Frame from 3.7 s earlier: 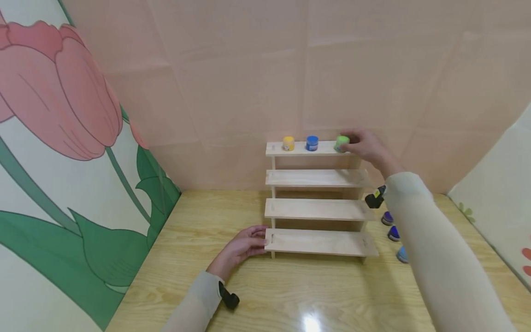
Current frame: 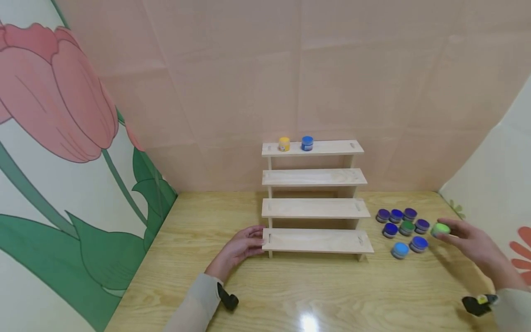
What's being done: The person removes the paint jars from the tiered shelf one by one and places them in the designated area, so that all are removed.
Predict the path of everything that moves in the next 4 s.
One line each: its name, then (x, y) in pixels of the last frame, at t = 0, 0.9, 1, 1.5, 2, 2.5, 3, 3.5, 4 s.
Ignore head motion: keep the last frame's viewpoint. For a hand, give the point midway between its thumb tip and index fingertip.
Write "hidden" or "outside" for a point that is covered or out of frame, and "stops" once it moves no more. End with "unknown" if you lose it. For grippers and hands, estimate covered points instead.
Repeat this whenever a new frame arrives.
right hand: (446, 228) (444, 235) (444, 235) (446, 233) (436, 208) (415, 183) (389, 162) (365, 148) (347, 141)

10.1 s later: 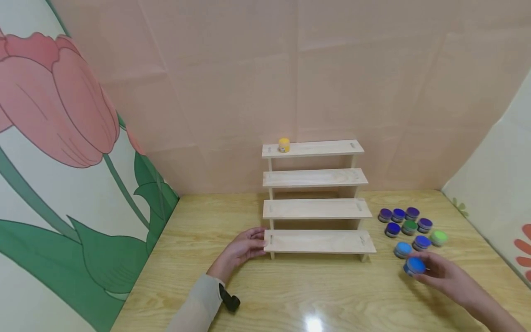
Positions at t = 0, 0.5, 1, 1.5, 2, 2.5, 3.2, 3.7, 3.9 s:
right hand: (422, 266) (420, 271) (419, 271) (423, 249) (401, 213) (374, 188) (342, 159) (318, 147) (311, 143)

